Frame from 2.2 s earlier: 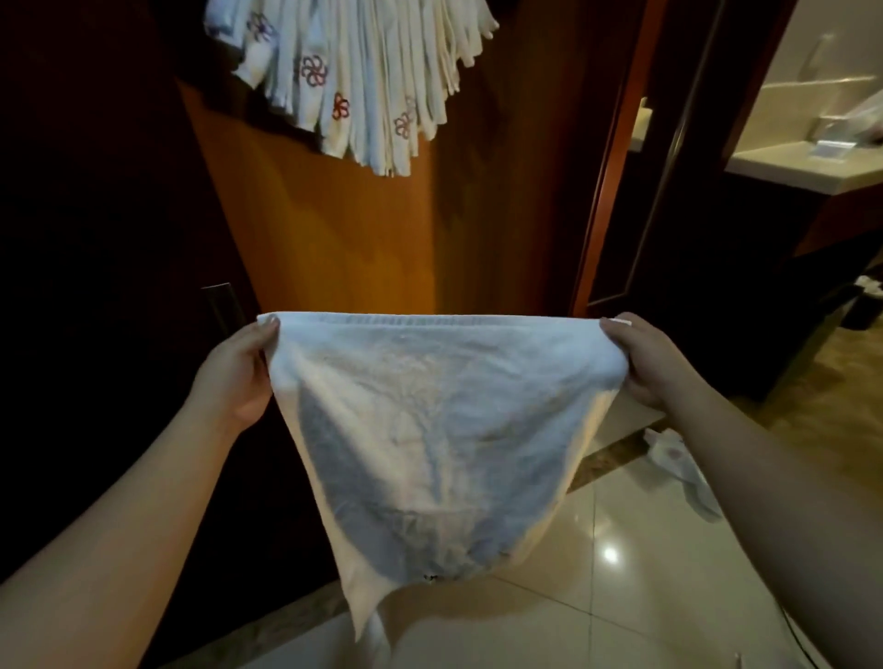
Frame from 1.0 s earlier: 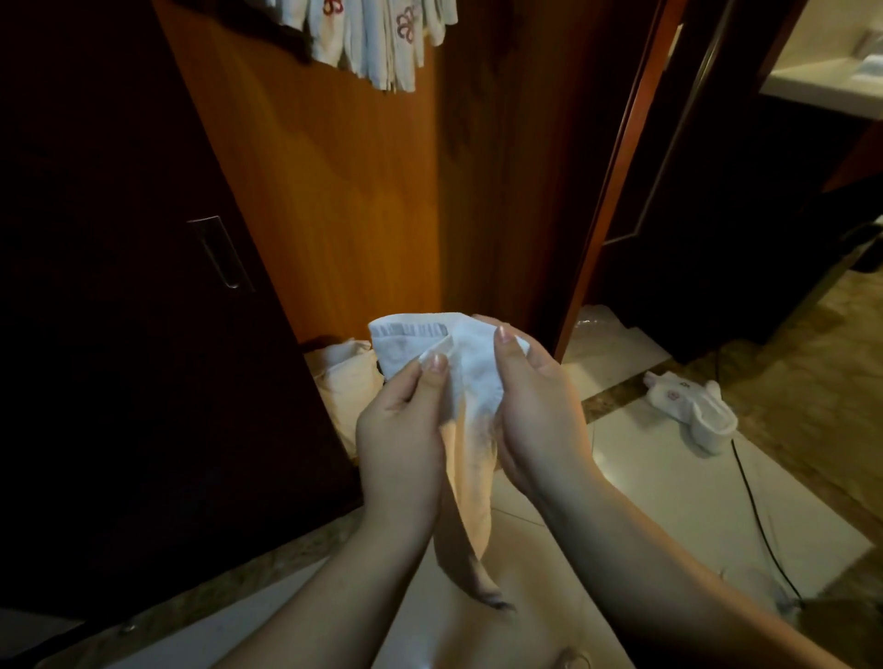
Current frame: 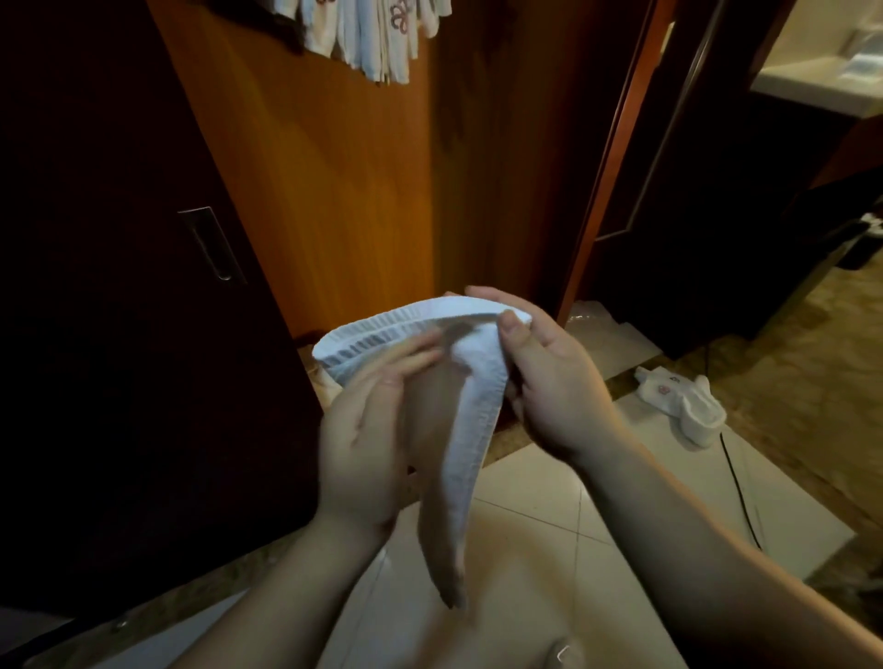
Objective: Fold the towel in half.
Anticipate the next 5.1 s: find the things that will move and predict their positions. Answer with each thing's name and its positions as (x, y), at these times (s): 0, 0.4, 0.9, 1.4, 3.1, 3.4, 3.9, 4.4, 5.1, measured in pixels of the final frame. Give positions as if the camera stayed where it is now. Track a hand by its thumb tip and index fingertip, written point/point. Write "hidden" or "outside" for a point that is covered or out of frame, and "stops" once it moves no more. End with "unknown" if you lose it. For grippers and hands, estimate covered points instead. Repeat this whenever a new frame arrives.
white towel: (455, 421) (500, 401) (481, 382) (519, 363) (471, 438) (471, 434) (468, 446) (465, 462) (517, 398)
left hand: (403, 364)/(441, 346) (428, 399)/(414, 331) (398, 293)/(411, 247) (404, 190)/(443, 205) (436, 375)/(456, 361) (380, 328)/(396, 336) unknown
right hand: (496, 308)/(462, 290) (574, 231)/(532, 226) (664, 221)/(610, 222) (685, 258)/(594, 231) (515, 372)/(465, 368) (575, 314)/(512, 334) unknown

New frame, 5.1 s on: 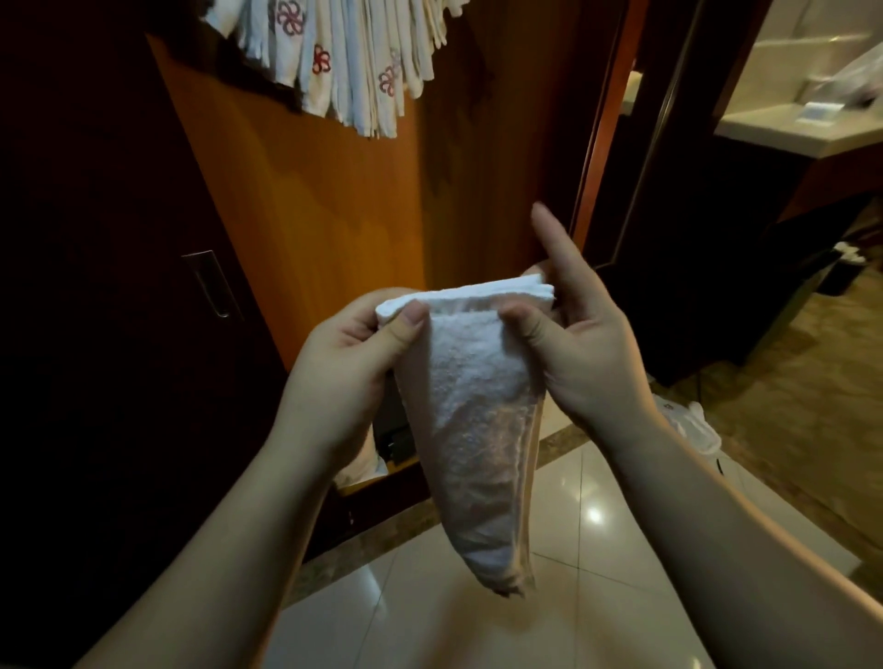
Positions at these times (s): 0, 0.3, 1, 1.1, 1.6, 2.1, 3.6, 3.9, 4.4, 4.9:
white towel: (476, 414) (467, 426) (453, 386) (452, 382) (446, 352) (445, 278) (441, 289) (447, 286) (451, 301) (455, 296)
left hand: (418, 303)/(443, 301) (448, 287)/(448, 276) (424, 205)/(416, 219) (415, 199)/(408, 213) (417, 157)/(418, 171) (417, 110)/(415, 126) (411, 51)/(410, 69) (410, 47)/(407, 61) (412, 68)/(415, 84) (403, 84)/(399, 102)
right hand: (503, 297)/(525, 204) (495, 250)/(496, 208) (490, 335)/(426, 377) (503, 327)/(432, 365) (481, 339)/(462, 350) (501, 295)/(490, 297) (468, 301)/(479, 288) (499, 296)/(494, 300) (458, 357)/(447, 348) (503, 389)/(458, 377)

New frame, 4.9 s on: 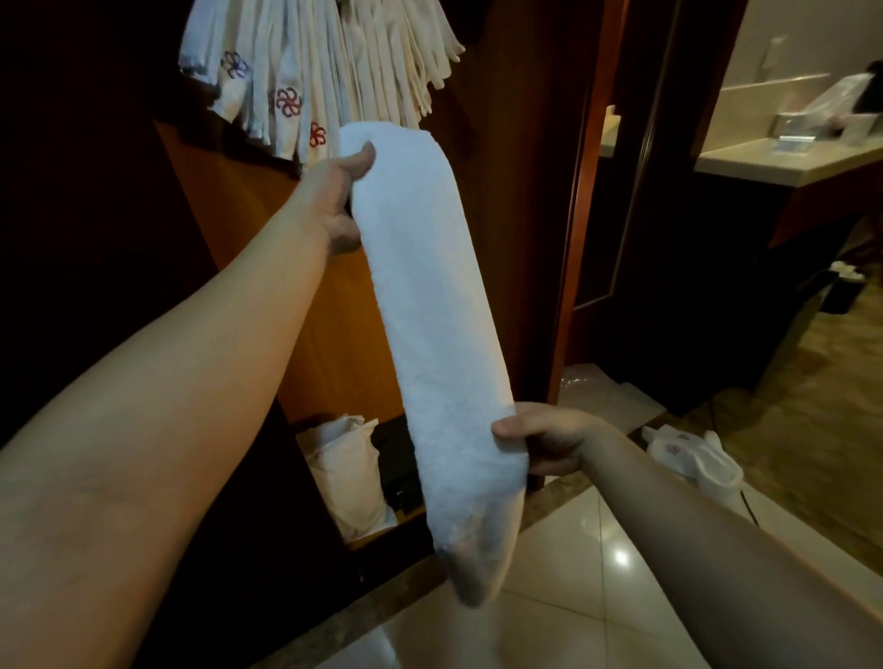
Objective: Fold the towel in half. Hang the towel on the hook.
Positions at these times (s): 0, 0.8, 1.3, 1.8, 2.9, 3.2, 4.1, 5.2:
white towel: (444, 352) (480, 345) (425, 188) (367, 93) outside outside outside outside
left hand: (386, 163)/(385, 176) (420, 292)/(440, 325) (399, 257)/(454, 250) (309, 107)/(350, 125) outside outside outside (260, 54)/(224, 56)
right hand: (493, 444)/(452, 430) (514, 272)/(481, 291) (430, 84)/(438, 148) (414, 18)/(420, 103) outside outside outside (421, 9)/(427, 24)

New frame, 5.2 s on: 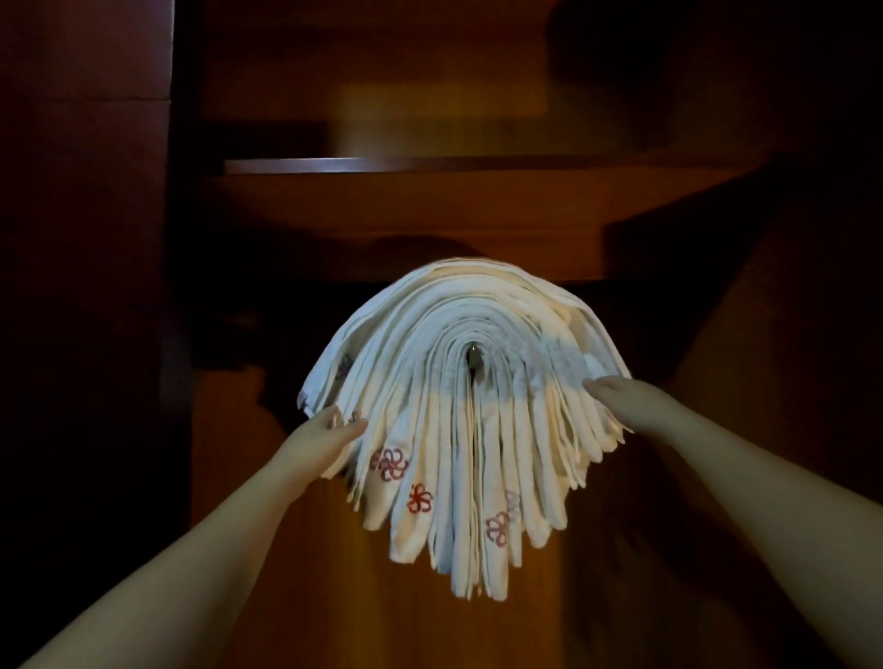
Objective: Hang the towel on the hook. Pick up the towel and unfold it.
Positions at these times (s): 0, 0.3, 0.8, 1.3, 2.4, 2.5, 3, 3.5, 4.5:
white towel: (466, 266) outside stops
left hand: (366, 419)/(340, 411) (407, 490)/(387, 446) outside unknown
right hand: (581, 375)/(593, 383) (595, 476)/(607, 447) outside unknown

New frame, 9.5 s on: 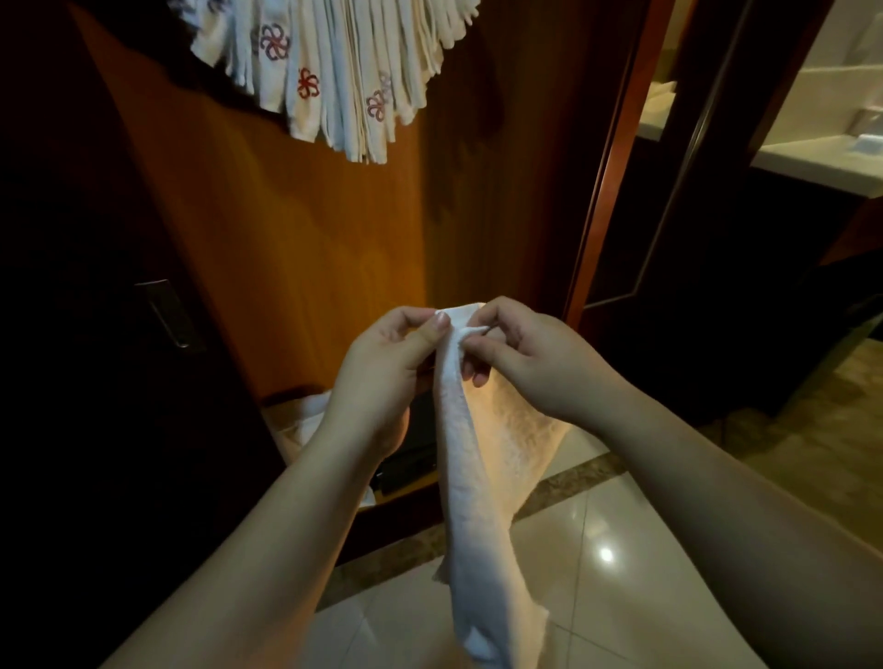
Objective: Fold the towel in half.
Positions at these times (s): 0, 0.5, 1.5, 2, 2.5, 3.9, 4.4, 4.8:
white terry towel: (486, 462) (452, 468) (432, 471) (439, 420) (460, 436) (470, 446) (461, 488) (456, 477)
left hand: (443, 315)/(451, 323) (443, 328)/(455, 323) (367, 341)/(379, 324) (342, 325)/(358, 308) (348, 305)/(357, 292) (383, 359)/(404, 361) (411, 411)/(432, 412) (459, 417)/(473, 424)
right hand: (461, 337)/(462, 340) (456, 331)/(460, 333) (537, 402)/(528, 380) (541, 332)/(544, 326) (573, 289)/(556, 282) (531, 309)/(489, 322) (497, 406)/(475, 428) (459, 415)/(436, 412)

